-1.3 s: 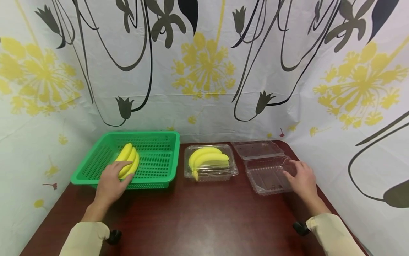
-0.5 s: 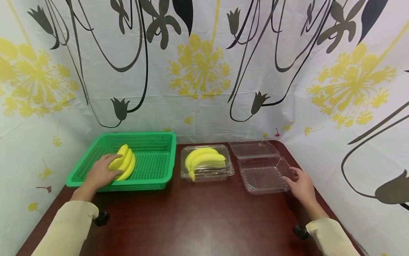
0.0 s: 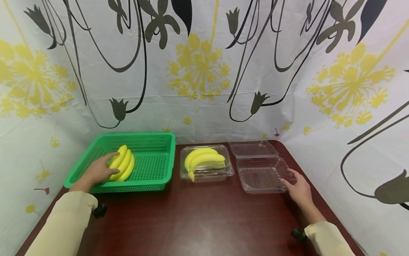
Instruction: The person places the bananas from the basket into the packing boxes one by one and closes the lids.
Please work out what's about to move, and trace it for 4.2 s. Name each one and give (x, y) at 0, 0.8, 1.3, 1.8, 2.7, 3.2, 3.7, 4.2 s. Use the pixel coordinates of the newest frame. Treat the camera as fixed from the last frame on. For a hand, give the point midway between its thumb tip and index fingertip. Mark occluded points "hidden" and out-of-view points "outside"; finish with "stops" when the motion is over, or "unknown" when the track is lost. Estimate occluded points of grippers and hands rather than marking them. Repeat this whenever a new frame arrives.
bunch of yellow bananas: (123, 164) (122, 164) (122, 159) (127, 152) (142, 141) (155, 137) (170, 137) (189, 140)
clear plastic clamshell box: (260, 168) (259, 167) (258, 167) (257, 168) (253, 169) (250, 168) (247, 168) (246, 168)
left hand: (124, 162) (123, 162) (123, 157) (127, 151) (142, 143) (155, 141) (170, 141) (187, 144)
right hand: (289, 174) (288, 174) (287, 174) (286, 175) (281, 175) (278, 175) (275, 174) (273, 174)

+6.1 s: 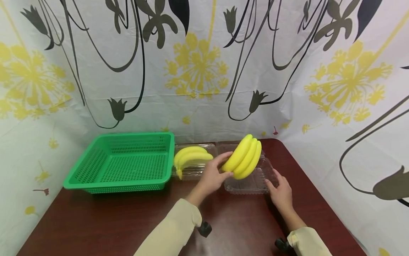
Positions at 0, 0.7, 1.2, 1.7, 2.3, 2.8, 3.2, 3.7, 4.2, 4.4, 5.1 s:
bunch of yellow bananas: (243, 157) (252, 175) (252, 176) (251, 179) stops
left hand: (237, 163) (246, 176) (245, 175) (242, 172) (235, 173) (232, 180) stops
right hand: (274, 175) (274, 175) (275, 176) (274, 176) (275, 176) (275, 175) (275, 175) (278, 161) (272, 151) (271, 151) (274, 149)

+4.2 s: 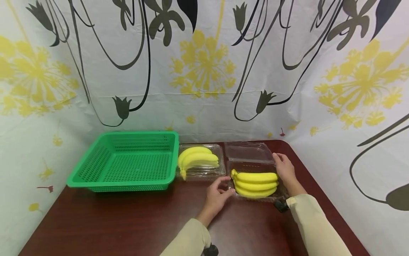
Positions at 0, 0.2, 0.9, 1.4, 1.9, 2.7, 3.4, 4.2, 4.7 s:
clear plastic clamshell box: (253, 171) (253, 170) (253, 166) (255, 169) (257, 172) (259, 178) stops
right hand: (280, 153) (278, 153) (282, 151) (288, 150) (295, 153) (301, 166) (294, 177) stops

